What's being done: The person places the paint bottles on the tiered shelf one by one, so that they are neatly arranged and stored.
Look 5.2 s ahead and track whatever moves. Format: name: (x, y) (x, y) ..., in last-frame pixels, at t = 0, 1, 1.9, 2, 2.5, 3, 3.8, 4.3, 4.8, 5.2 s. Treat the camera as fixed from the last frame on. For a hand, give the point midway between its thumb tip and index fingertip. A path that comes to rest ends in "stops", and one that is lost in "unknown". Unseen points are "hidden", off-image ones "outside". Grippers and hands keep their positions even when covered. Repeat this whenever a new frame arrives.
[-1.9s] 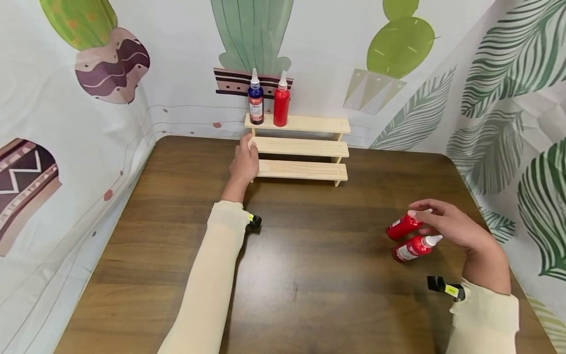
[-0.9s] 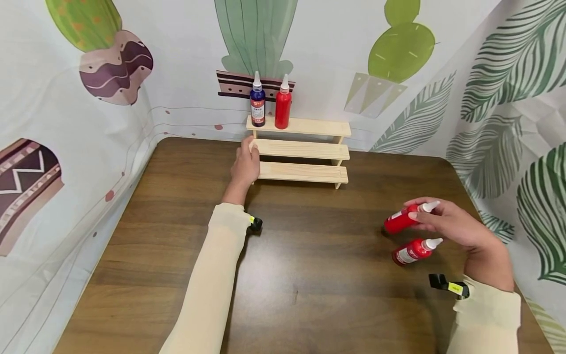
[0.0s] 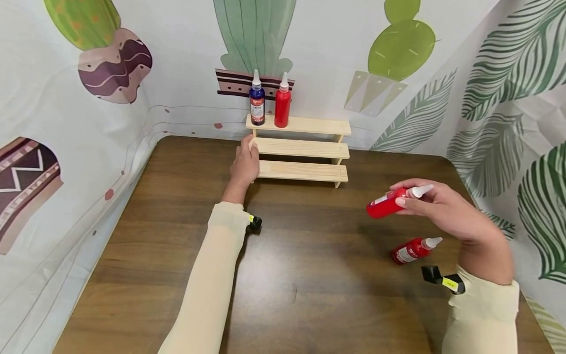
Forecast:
red paint bottle with white nozzle: (393, 202) (355, 191) (340, 182) (339, 182) (335, 177) (334, 178) (330, 175) (330, 171) (327, 170) (323, 163)
left hand: (254, 138) (254, 137) (254, 137) (254, 137) (254, 137) (254, 137) (263, 141) (271, 149) stops
right hand: (398, 197) (360, 185) (345, 177) (344, 176) (339, 172) (338, 173) (333, 170) (335, 167) (332, 165) (329, 157)

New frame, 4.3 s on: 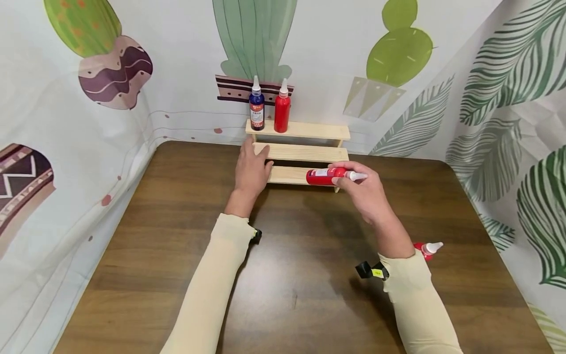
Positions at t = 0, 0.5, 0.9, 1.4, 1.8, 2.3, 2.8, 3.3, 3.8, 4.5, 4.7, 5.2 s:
red paint bottle with white nozzle: (330, 176) (327, 174) (323, 167) (321, 155) (320, 147) (321, 143) (321, 134) (323, 130) (323, 128) (316, 121) (315, 120) (311, 117)
right hand: (335, 171) (332, 170) (329, 161) (328, 148) (326, 141) (327, 136) (329, 127) (329, 121) (329, 118) (320, 110) (316, 111) (309, 106)

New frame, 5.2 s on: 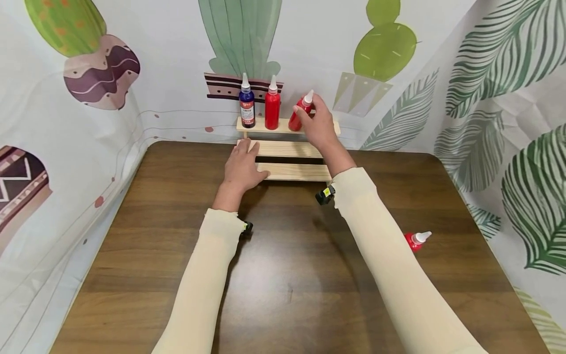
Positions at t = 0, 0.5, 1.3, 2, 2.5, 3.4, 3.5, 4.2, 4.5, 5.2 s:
right hand: (299, 103) (297, 102) (297, 104) (299, 113) (300, 129) (319, 157) (322, 158) (332, 166) (343, 171) (362, 187)

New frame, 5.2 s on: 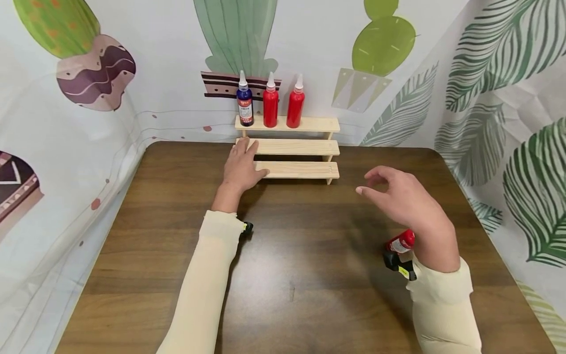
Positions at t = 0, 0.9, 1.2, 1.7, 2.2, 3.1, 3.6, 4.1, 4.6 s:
red paint bottle with white nozzle: (404, 242) (404, 242) (404, 242) (407, 244) (394, 228) (364, 188) (358, 172) (350, 166) (351, 156)
right hand: (362, 184) (391, 206) (395, 211) (403, 234) (392, 228) (367, 185) (362, 167) (362, 157) (365, 143)

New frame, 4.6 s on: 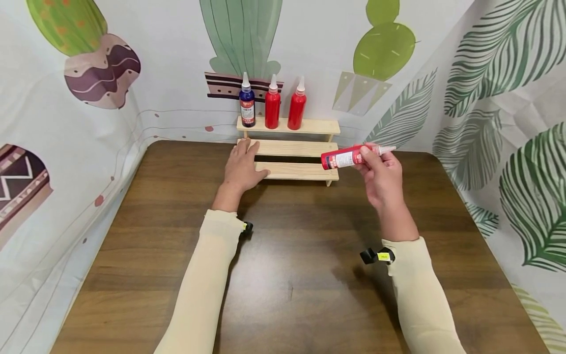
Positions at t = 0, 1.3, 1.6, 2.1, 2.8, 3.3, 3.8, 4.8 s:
red paint bottle with white nozzle: (351, 156) (344, 134) (343, 131) (341, 128) (339, 124) (335, 119) (330, 113) (318, 109)
right hand: (365, 145) (357, 128) (354, 124) (350, 122) (346, 117) (341, 110) (333, 103) (316, 98)

